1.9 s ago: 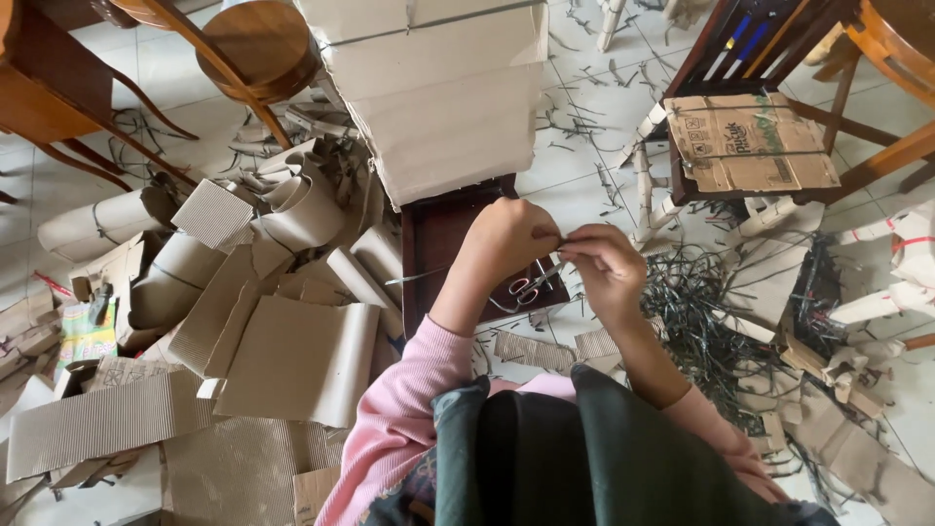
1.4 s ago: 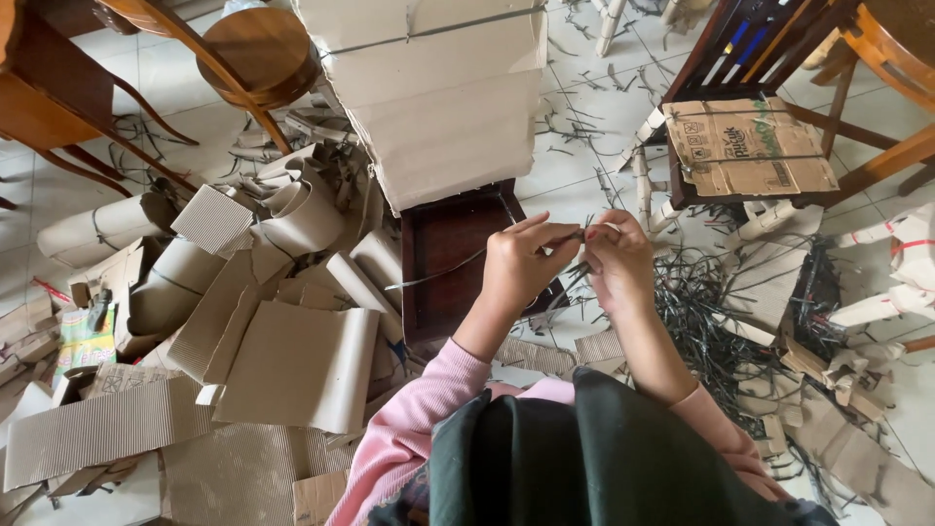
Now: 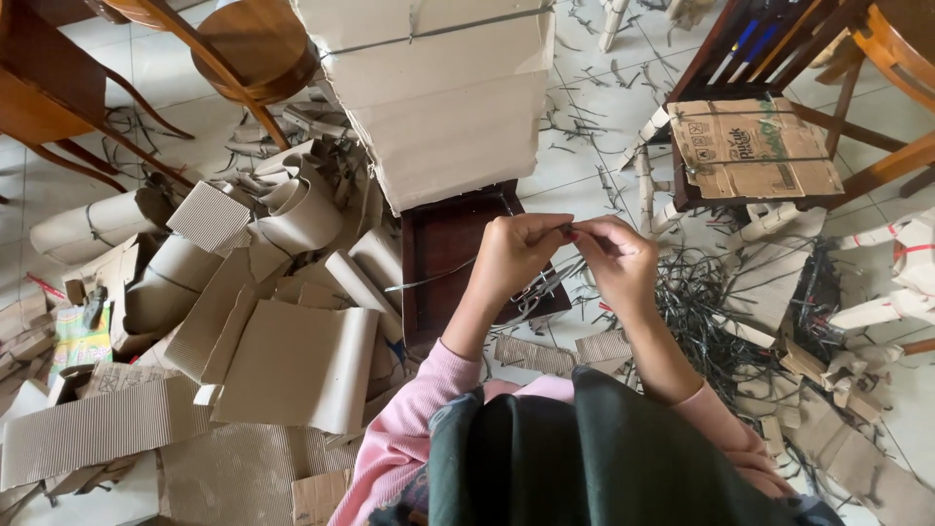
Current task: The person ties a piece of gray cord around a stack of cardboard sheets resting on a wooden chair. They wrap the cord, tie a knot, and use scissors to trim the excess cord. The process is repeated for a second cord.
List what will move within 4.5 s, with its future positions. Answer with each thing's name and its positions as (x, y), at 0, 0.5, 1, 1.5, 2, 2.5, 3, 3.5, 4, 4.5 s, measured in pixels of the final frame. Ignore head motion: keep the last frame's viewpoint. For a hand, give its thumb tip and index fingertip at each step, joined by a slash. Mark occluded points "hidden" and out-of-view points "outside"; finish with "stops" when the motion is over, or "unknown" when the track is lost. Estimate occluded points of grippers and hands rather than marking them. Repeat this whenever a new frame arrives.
gray cord: (568, 231) (593, 235) (576, 225) (551, 222) (545, 230) (544, 241) (494, 264) (483, 267) (498, 177) (490, 170)
scissors with red and black handles: (545, 286) (545, 286) (545, 286) (545, 286) (545, 286) (545, 286) (545, 286) (541, 303) (537, 228) (505, 218)
left hand: (555, 239)/(569, 220) (584, 238)/(587, 228) (572, 230)/(572, 223) (527, 189)/(527, 192) (546, 203)/(553, 205) (546, 215)/(543, 221) (490, 269)/(500, 282) (481, 274)/(488, 278) (493, 185)/(497, 187) (485, 171)/(489, 173)
right hand: (573, 233)/(572, 229) (600, 234)/(596, 236) (585, 229)/(580, 231) (565, 236)/(562, 235) (550, 242)/(547, 242) (548, 240)/(550, 234) (541, 302)/(541, 298) (524, 292)/(529, 304) (544, 215)/(545, 236) (535, 229)/(506, 239)

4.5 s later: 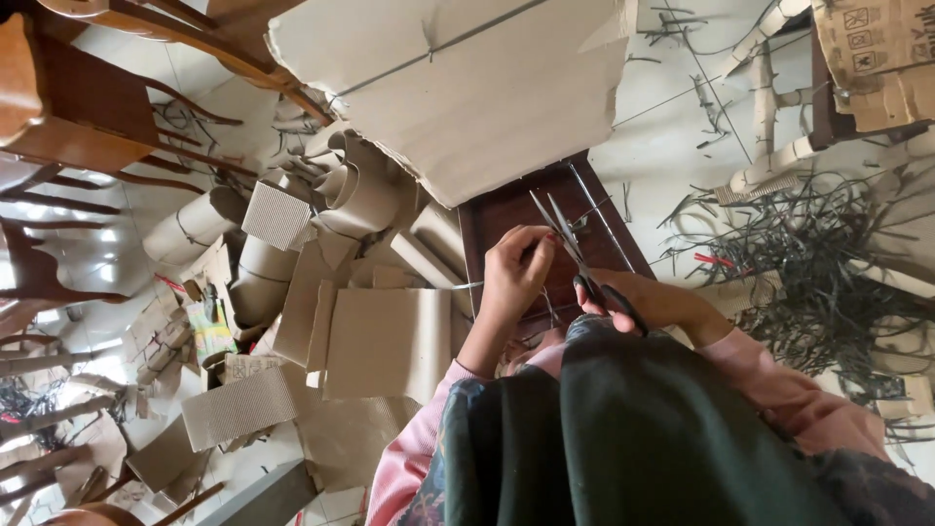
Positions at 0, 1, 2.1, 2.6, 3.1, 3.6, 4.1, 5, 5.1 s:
gray cord: (557, 237) (544, 296) hidden hidden (474, 251) (457, 263) (455, 231) outside outside
scissors with red and black handles: (579, 263) (562, 324) (621, 253) (615, 245) (596, 255) stops
left hand: (550, 240)/(556, 239) (537, 294)/(545, 293) (551, 405)/(557, 405) (527, 381)/(545, 382) (481, 256)/(468, 229) (424, 253)/(433, 249) (329, 240)/(336, 233) (239, 75)/(250, 78) (296, 124)/(305, 128)
right hand: (622, 328)/(583, 307) (590, 374)/(558, 375) (603, 261)/(609, 276) (588, 257)/(581, 261) (480, 265)/(471, 248) (487, 270)/(481, 279) (582, 229)/(577, 218) outside outside

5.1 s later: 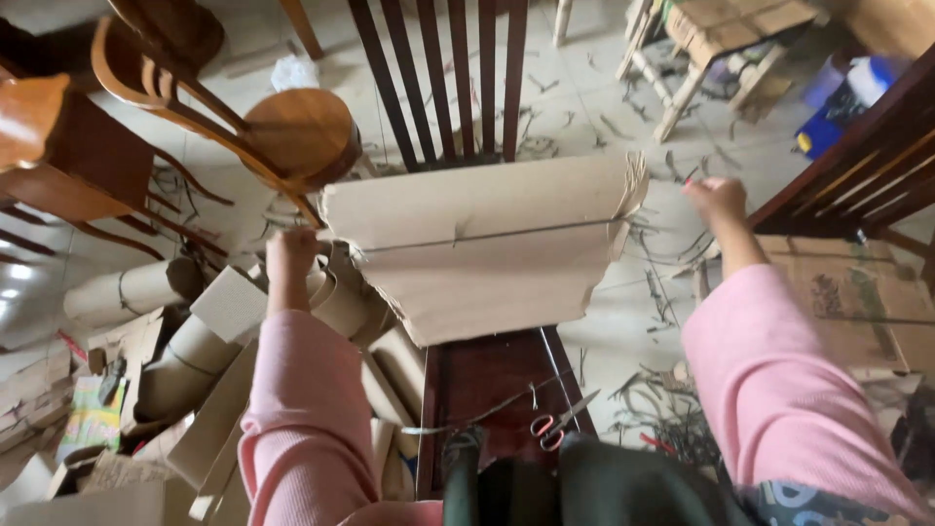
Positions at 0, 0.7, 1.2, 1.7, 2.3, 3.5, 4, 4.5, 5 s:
gray cord: (665, 181) (604, 332) (588, 332) (593, 302) (586, 305) (329, 300) (365, 289) (365, 251) (354, 341)
left hand: (311, 236)/(317, 241) (396, 389)/(400, 382) (442, 357)/(444, 348) (318, 407)/(326, 395) (174, 338)/(180, 326) (183, 315)/(192, 318) (331, 301)/(338, 302) (322, 247)/(319, 249) (306, 332)/(315, 342)
right hand: (689, 181)/(699, 183) (617, 358)/(612, 353) (598, 358)/(586, 356) (632, 304)/(621, 302) (610, 308)/(607, 304) (618, 322)/(620, 321) (617, 338)/(616, 335) (636, 334)/(632, 333) (621, 340)/(618, 335)

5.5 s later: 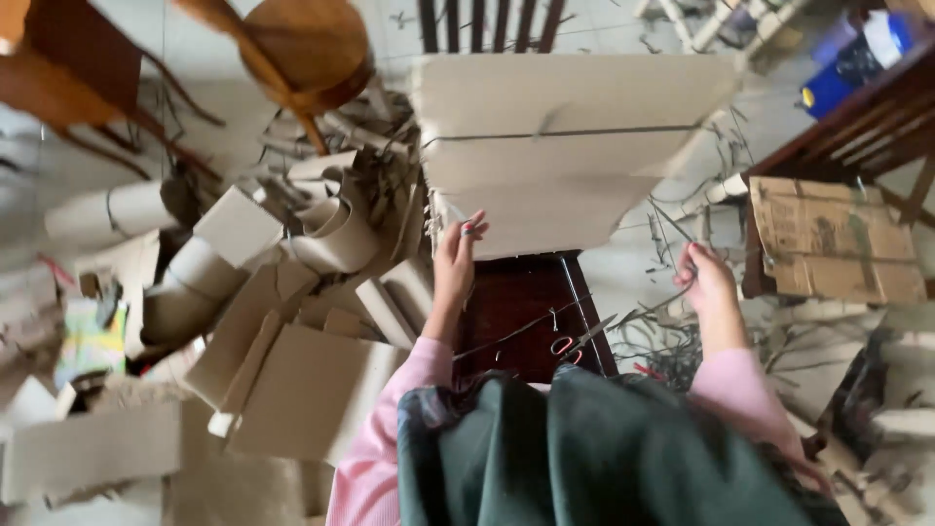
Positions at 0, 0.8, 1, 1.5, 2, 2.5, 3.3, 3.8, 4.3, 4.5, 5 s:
gray cord: (668, 219) (749, 193) (778, 141) (667, 220) (572, 227) (559, 233) (555, 234) (537, 250) (520, 209) (526, 205) (529, 200)
left hand: (469, 224)/(483, 230) (491, 223)/(498, 230) (490, 237)/(498, 231) (486, 241)/(495, 236) (541, 243)/(548, 238) (550, 245)/(555, 245) (514, 226)/(514, 215) (461, 219)/(457, 218) (462, 221)/(465, 218) (458, 217)/(474, 203) (437, 210)/(426, 207)
right hand: (692, 241)/(687, 242) (774, 139)/(779, 140) (775, 189)/(771, 187) (653, 251)/(643, 255) (570, 223)/(570, 222) (547, 232)/(550, 237) (558, 229)/(558, 233) (525, 262)/(523, 258) (474, 223)/(472, 218) (469, 217)/(466, 210) (463, 234)/(452, 230)

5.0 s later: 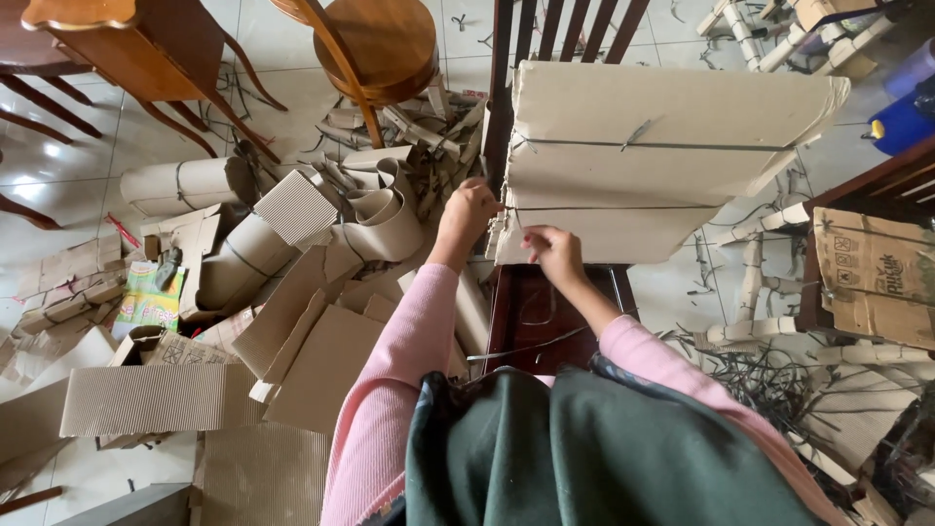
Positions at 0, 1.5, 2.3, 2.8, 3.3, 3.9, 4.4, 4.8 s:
gray cord: (599, 207) (582, 197) (585, 202) (584, 201) (577, 200) stops
left hand: (505, 209)/(495, 206) (508, 207)/(504, 207) (521, 212)/(519, 207) (519, 211)/(518, 209) (510, 207)/(510, 206) (509, 210)/(512, 209) stops
right hand: (531, 235)/(521, 229) (528, 232)/(528, 241) (516, 227)/(513, 222) (519, 228)/(517, 223) (522, 226)/(514, 210) (510, 222)/(507, 220) (501, 208)/(511, 207) (508, 207)/(510, 209)

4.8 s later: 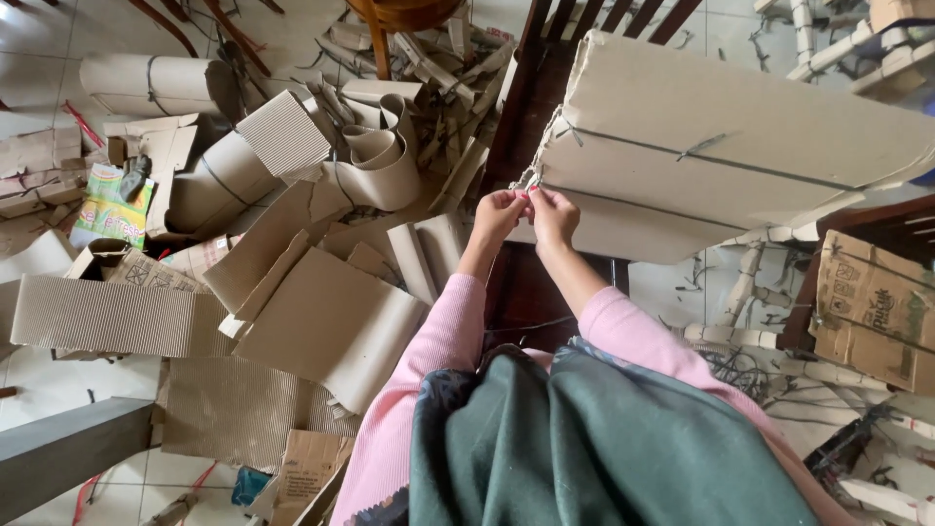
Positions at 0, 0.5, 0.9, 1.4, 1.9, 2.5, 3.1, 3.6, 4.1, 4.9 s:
gray cord: (606, 197) (608, 198) (612, 198) (620, 205) (619, 199) (616, 203) (616, 194) (603, 186) (606, 192) (640, 204)
scissors with red and black handles: hidden hidden hidden (595, 347) (595, 347) (595, 347) (595, 347) (597, 343) (597, 347) (548, 237)
left hand: (527, 196)/(528, 195) (526, 196)/(527, 193) (523, 194)/(523, 186) (521, 169)/(526, 166) (526, 180)/(528, 181) (514, 170)/(515, 172) (506, 225)/(515, 224) (498, 227)/(508, 238) (500, 232)/(509, 239) (486, 210)/(496, 225)
right hand: (530, 189)/(533, 190) (532, 187)/(541, 189) (534, 197)/(541, 193) (554, 214)/(557, 211) (542, 217)/(537, 211) (570, 250)/(559, 246) (622, 304)/(618, 300) (591, 354)/(588, 357) (589, 347)/(588, 358) (558, 256)/(548, 270)

